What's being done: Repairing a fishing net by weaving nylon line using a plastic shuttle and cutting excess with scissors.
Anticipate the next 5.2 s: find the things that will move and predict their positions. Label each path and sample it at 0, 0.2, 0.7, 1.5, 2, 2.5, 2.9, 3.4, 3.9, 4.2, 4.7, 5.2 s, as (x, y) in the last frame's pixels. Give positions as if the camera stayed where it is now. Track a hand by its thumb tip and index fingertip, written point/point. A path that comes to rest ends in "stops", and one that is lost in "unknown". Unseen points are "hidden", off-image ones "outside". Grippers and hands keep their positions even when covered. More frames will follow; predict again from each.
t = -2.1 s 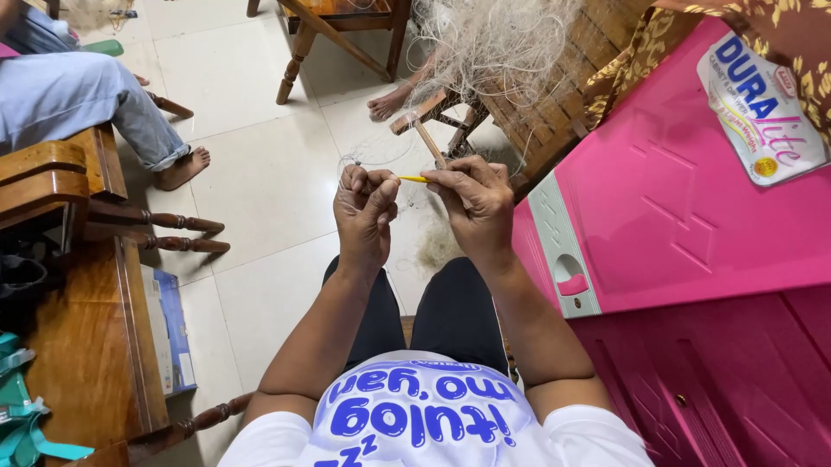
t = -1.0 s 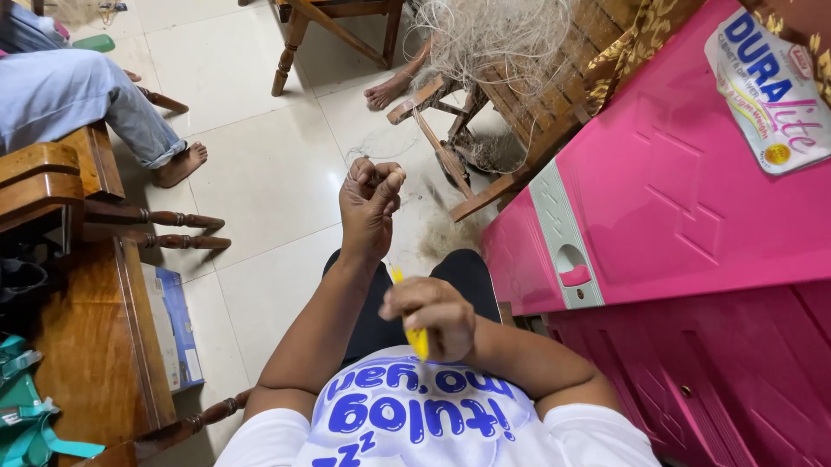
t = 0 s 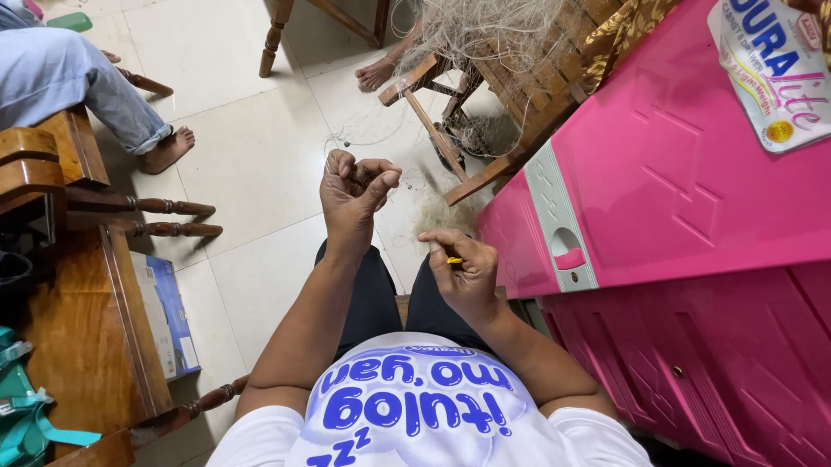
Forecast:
yellow plastic netting shuttle: (456, 261) (466, 250) (405, 258) (432, 178) (414, 172) (416, 171) (379, 182) (540, 117) (553, 130) (566, 138) (457, 146) (446, 158)
left hand: (391, 172)/(349, 172) (387, 165)/(347, 166) (397, 174)/(359, 170) (373, 161)/(341, 166) (367, 170)/(343, 175) (371, 174)/(350, 176) (371, 176)/(349, 181) (368, 171)/(343, 181) (391, 161)/(373, 151) (400, 159)/(393, 155) (367, 147)/(369, 147) (374, 152)/(376, 153)
right hand: (432, 237)/(417, 238) (442, 233)/(428, 234) (389, 244)/(372, 226) (428, 173)/(416, 158) (412, 168)/(403, 164) (399, 169)/(398, 165) (376, 177)/(374, 172) (558, 117)/(565, 105) (574, 132)/(585, 112) (587, 149)/(594, 125) (427, 150)/(420, 149) (416, 155)/(410, 153)

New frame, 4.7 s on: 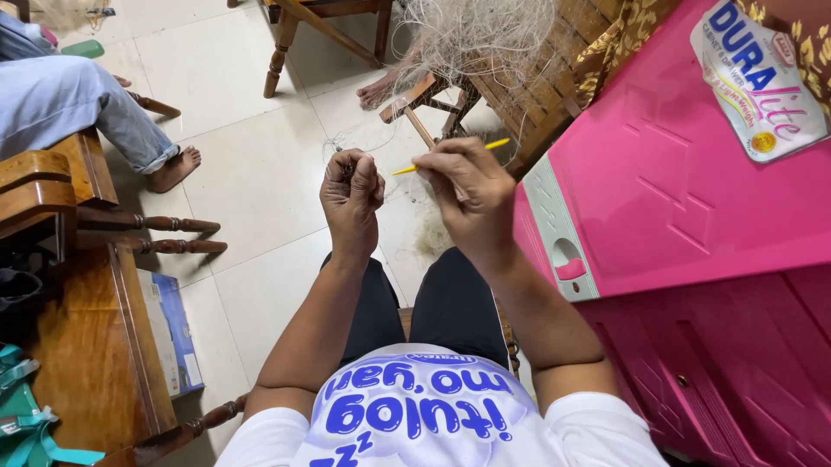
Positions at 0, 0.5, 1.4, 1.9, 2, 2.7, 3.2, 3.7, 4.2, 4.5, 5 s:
yellow plastic netting shuttle: (451, 157) (441, 169) (400, 179) (503, 230) (480, 217) (436, 273) (443, 236) (473, 261) (500, 269) (503, 272) (512, 270)
clear nylon fishing net: (483, 39) (480, 36) (480, 39) (478, 41) (480, 40) (485, 46) (497, 38) (508, 47) (521, 64) (516, 61) (516, 49)
left hand: (366, 161)/(369, 160) (373, 165)/(375, 166) (385, 170)/(385, 171) (359, 162)/(366, 163) (359, 163)/(365, 164) (379, 162)/(367, 171) (373, 173)/(425, 175) (428, 162)/(438, 161) (436, 162)/(443, 158) (425, 164)/(431, 163) (424, 167)/(426, 176)
right hand: (422, 161)/(416, 161) (412, 166)/(407, 165) (385, 180)/(383, 177) (524, 227)/(519, 213) (486, 216)/(480, 208) (413, 264)/(409, 262) (441, 223)/(438, 232) (469, 247)/(465, 253) (494, 258)/(488, 264) (496, 263)/(489, 269) (504, 263)/(496, 267)

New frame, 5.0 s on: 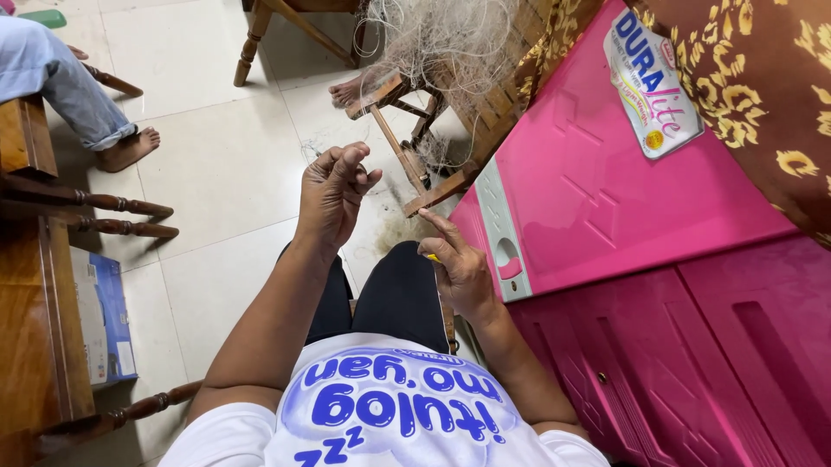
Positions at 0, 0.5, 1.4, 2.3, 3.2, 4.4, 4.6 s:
yellow plastic netting shuttle: (434, 257) (440, 254) (475, 232) (486, 216) (443, 227) (472, 214) (457, 175)
left hand: (354, 150)/(356, 159) (337, 154)/(351, 172) (348, 173)/(352, 174) (354, 167)/(356, 171) (365, 180)/(355, 169) (368, 187)/(359, 184) (364, 187)/(362, 182)
right hand: (426, 249)/(420, 253) (430, 247)/(423, 252) (457, 227)/(449, 235) (464, 207)/(450, 210) (431, 222)/(424, 224) (464, 204)/(460, 191) (476, 197)/(446, 150)

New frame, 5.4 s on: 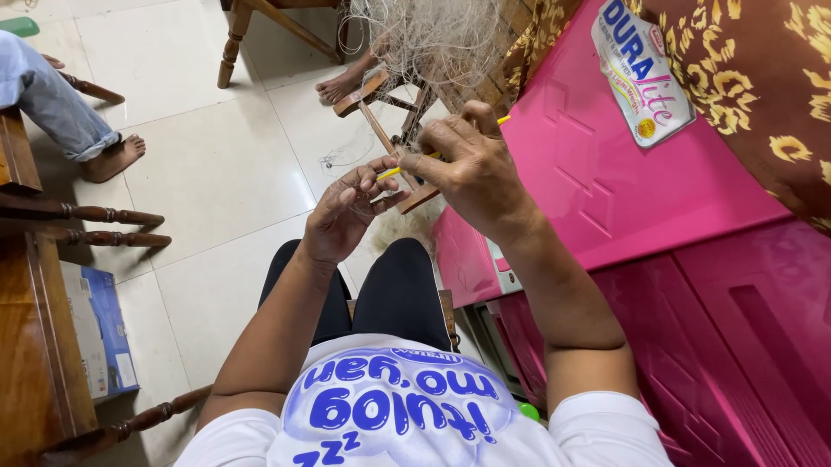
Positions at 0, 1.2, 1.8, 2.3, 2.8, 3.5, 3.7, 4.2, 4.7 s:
yellow plastic netting shuttle: (441, 148) (284, 296) (363, 300) (468, 244) (418, 161) (435, 166) (442, 165) (414, 177) (369, 292)
left hand: (348, 193)/(361, 192) (357, 190)/(358, 188) (370, 183)/(347, 182) (375, 177)/(345, 185) (378, 177)/(351, 185) stops
right hand: (406, 151)/(412, 168) (251, 332)/(257, 333) (359, 343)/(354, 340) (498, 242)/(501, 229) (402, 170)/(393, 145) (423, 157)/(411, 151) (418, 159)/(416, 158) (393, 182)/(393, 175) (346, 339)/(344, 339)

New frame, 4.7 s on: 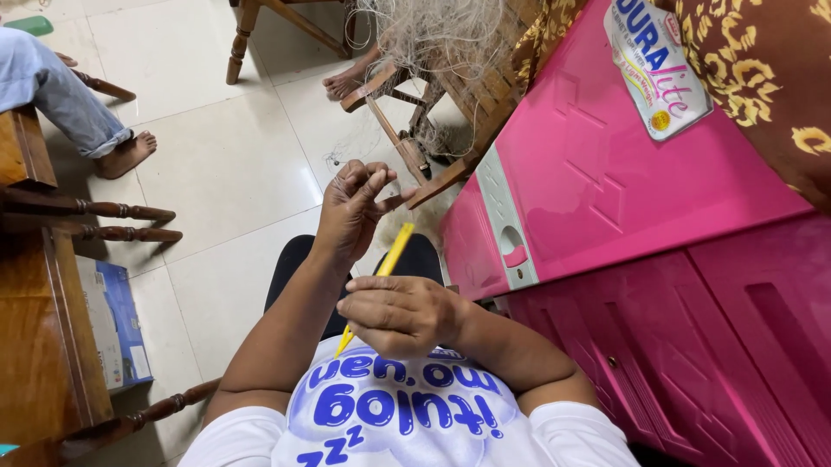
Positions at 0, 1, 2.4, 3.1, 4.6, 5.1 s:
yellow plastic netting shuttle: (375, 288) (378, 253) (407, 235) (454, 170) (455, 171) (430, 242)
left hand: (382, 174)/(358, 186) (353, 171)/(363, 182) (329, 227)/(375, 167) (387, 165)/(369, 184) (389, 167)/(367, 183) (401, 181)/(365, 188)
right hand: (352, 334)/(350, 334) (328, 261)/(332, 206) (348, 246)/(355, 197) (420, 157)/(427, 136) (413, 166)/(398, 173) (376, 249)/(352, 243)

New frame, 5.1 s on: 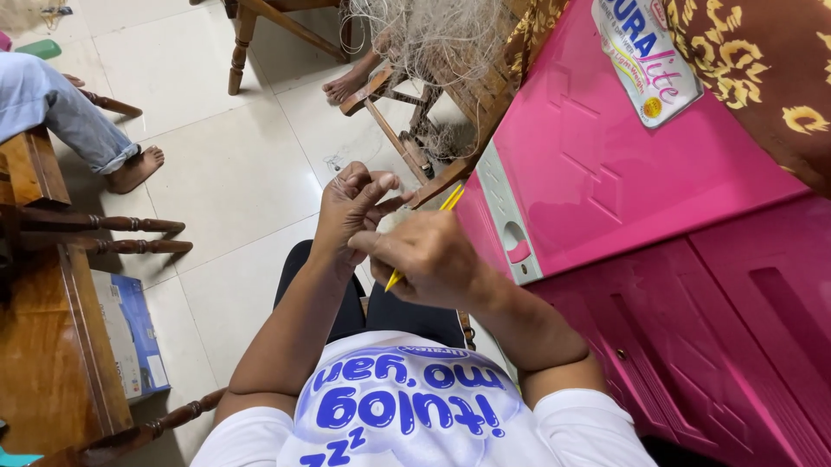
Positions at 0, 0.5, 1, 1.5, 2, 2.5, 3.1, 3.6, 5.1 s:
yellow plastic netting shuttle: (425, 239) (440, 241) (455, 196) (445, 160) (404, 182) (387, 185) (419, 179) (387, 185) (335, 320)
clear nylon fishing net: (431, 42) (426, 34) (423, 36) (426, 39) (425, 43) (433, 37) (425, 33) (432, 35) (411, 29)
left hand: (395, 180)/(360, 188) (344, 168)/(350, 174) (351, 171)/(357, 175) (352, 179)/(358, 183) (362, 183)/(373, 187) (348, 183)/(356, 186) (346, 184)/(355, 190) (347, 185)/(357, 187) (351, 188)/(339, 188)
right hand: (372, 248)/(347, 243) (390, 252)/(367, 233) (433, 208)/(421, 139) (415, 162)/(402, 169) (388, 186)/(386, 189) (370, 196)/(358, 197) (406, 182)/(404, 188) (356, 200)/(346, 187) (318, 360)/(300, 351)

